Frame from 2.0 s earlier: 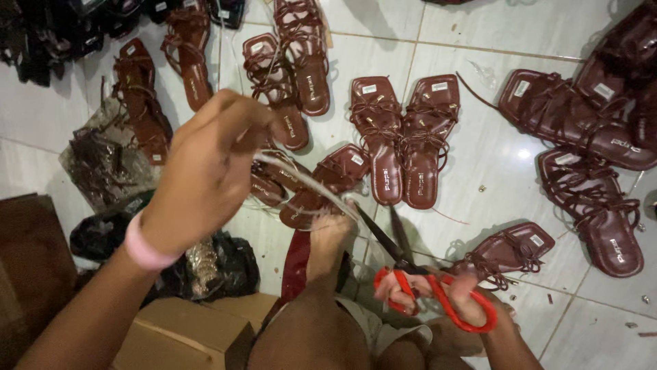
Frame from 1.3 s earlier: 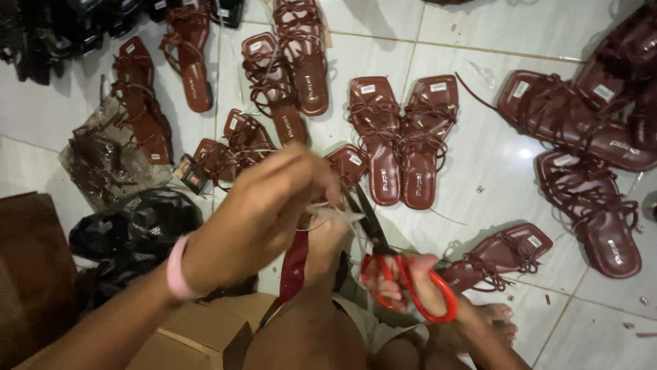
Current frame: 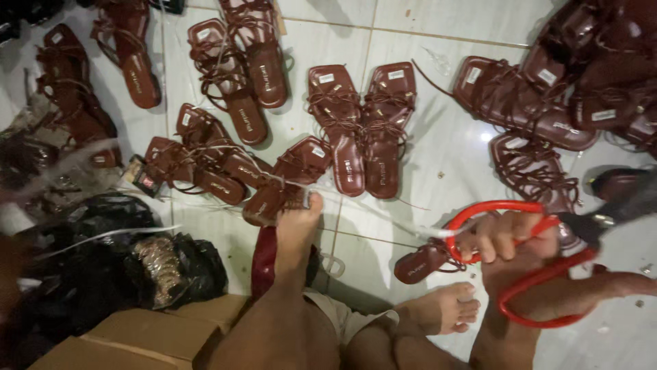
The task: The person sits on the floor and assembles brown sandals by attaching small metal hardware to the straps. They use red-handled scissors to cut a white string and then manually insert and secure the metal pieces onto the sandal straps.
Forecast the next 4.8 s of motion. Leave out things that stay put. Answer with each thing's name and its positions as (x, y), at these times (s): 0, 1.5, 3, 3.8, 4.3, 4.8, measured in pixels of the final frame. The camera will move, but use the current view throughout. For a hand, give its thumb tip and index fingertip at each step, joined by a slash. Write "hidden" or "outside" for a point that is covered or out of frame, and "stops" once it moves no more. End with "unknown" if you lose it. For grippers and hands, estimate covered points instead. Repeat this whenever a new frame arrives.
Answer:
red-handled scissors: (565, 236) outside (517, 351) (492, 340) (474, 332) (499, 348)
long white string: (72, 164) (318, 176) stops
left hand: (223, 229)/(237, 222) (549, 306)/(545, 300) (543, 283)/(555, 288) (550, 305)/(586, 297) (540, 300)/(568, 291) (541, 280)/(547, 280)
right hand: (610, 285)/(503, 250) outside/(503, 354) (536, 359)/(483, 333) (511, 344)/(466, 332) (479, 336)/(462, 325) (514, 355)/(471, 347)

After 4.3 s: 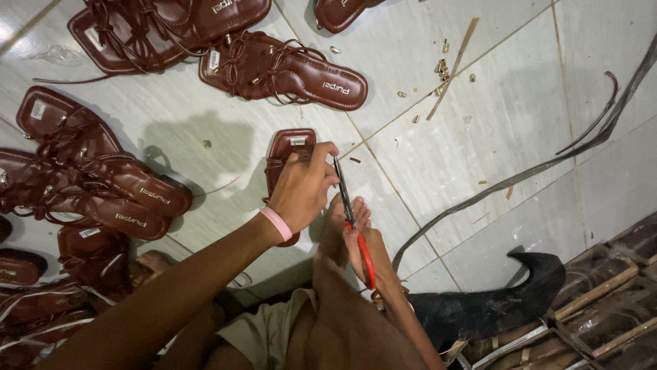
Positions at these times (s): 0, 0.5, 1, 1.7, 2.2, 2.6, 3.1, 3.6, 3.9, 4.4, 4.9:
red-handled scissors: (352, 224) (369, 221) (411, 198) (405, 190) (403, 192) (395, 194) (362, 222) (350, 228) (349, 229) (388, 213) (399, 185)
left hand: (332, 177)/(335, 154) (314, 165)/(320, 159) (300, 144)/(307, 139) (316, 158)/(322, 158) (312, 166)/(309, 167) (316, 169)/(315, 165) (331, 170)/(330, 171) (336, 179)/(333, 182) (332, 182)/(332, 184) (314, 168)/(315, 163) (256, 172)/(268, 158)
right hand: (351, 227)/(346, 224) (378, 218)/(354, 241) (398, 201)/(408, 212) (392, 201)/(409, 202) (391, 203)/(404, 207) (386, 205)/(389, 202) (367, 235)/(348, 232) (351, 233)/(342, 236) (348, 233)/(342, 236) (387, 210)/(372, 229) (401, 196)/(415, 191)

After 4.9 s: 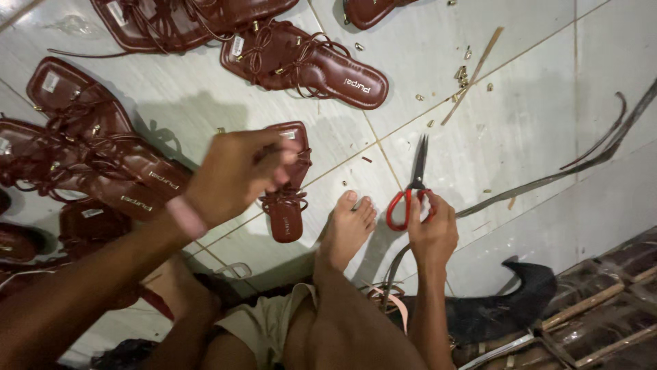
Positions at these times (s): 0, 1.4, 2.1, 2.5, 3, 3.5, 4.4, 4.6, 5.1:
red-handled scissors: (416, 189) (294, 208) stops
small metal cord end: hidden hidden (210, 181) (229, 197) (207, 203) (207, 206) (206, 218) (209, 219) (220, 210)
left hand: (285, 160)/(298, 148) (162, 187)/(169, 172) (172, 189)/(168, 175) (183, 204)/(183, 189) (182, 209)/(185, 196) (177, 217)/(176, 202) (181, 224)/(181, 215) (183, 224)/(183, 216) (183, 218)/(179, 209)
right hand: (415, 200)/(428, 197) (189, 142)/(188, 133) (213, 185)/(211, 175) (232, 202)/(233, 188) (224, 204)/(225, 196) (228, 206)/(228, 196) (225, 210)/(226, 206) (228, 211)/(228, 206) (244, 205)/(246, 199)

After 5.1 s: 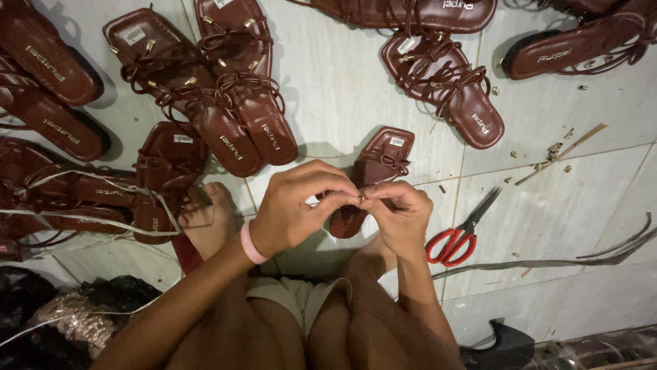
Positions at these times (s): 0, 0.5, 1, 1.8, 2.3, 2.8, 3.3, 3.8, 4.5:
small metal cord end: (362, 197) (366, 190) (368, 193) (368, 197) (372, 200) (372, 201) (373, 208) (380, 197) (383, 199)
left hand: (350, 199)/(352, 189) (348, 198)/(358, 188) (343, 207)/(358, 187) (350, 202)/(363, 194) (359, 201)/(367, 190) (361, 203)/(370, 192) (364, 209)/(370, 201) (368, 198)/(371, 186) (371, 212)/(376, 199)
right hand: (365, 197)/(371, 192) (367, 193)/(373, 188) (368, 196)/(374, 192) (372, 198)/(376, 196) (373, 200)/(380, 197) (370, 199)/(378, 198) (371, 202)/(378, 207) (385, 198)/(387, 197) (386, 199)/(391, 198)

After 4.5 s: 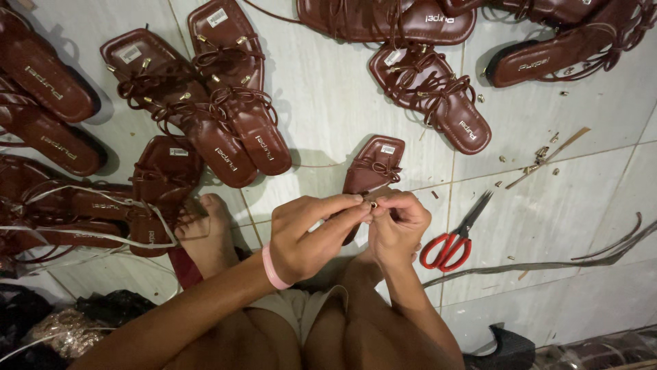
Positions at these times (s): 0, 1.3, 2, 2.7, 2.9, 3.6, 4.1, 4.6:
small metal cord end: (373, 206) (373, 203) (374, 205) (372, 205) (371, 206) (382, 191) (381, 182) (378, 189)
left hand: (361, 218)/(364, 204) (345, 218)/(366, 203) (355, 208)/(360, 198) (349, 216)/(362, 203) (350, 214)/(361, 206) (350, 190)/(351, 174) (356, 203)/(357, 197) (360, 192)/(361, 178)
right hand: (377, 206)/(381, 205) (374, 198)/(381, 202) (378, 202)/(384, 205) (377, 198)/(382, 205) (378, 198)/(381, 205) (385, 188)/(394, 184) (387, 182)/(385, 176) (382, 188)/(379, 181)

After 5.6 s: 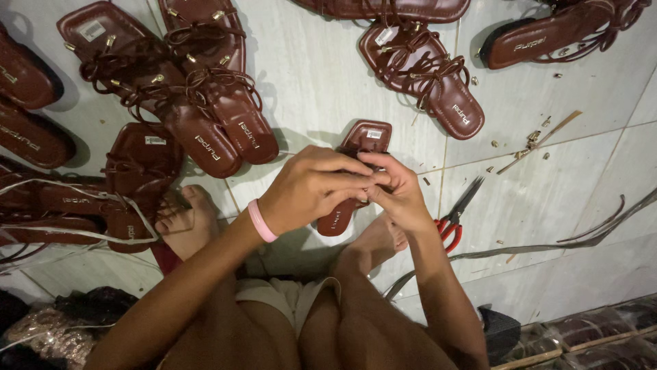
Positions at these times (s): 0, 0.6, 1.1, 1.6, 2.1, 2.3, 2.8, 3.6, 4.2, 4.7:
left hand: (359, 192)/(369, 179) (329, 183)/(338, 170) (329, 181)/(336, 174) (330, 184)/(337, 178) (331, 184)/(338, 181) stops
right hand: (365, 188)/(363, 158) (348, 198)/(354, 186) (341, 193)/(350, 186) (353, 194)/(357, 190) stops

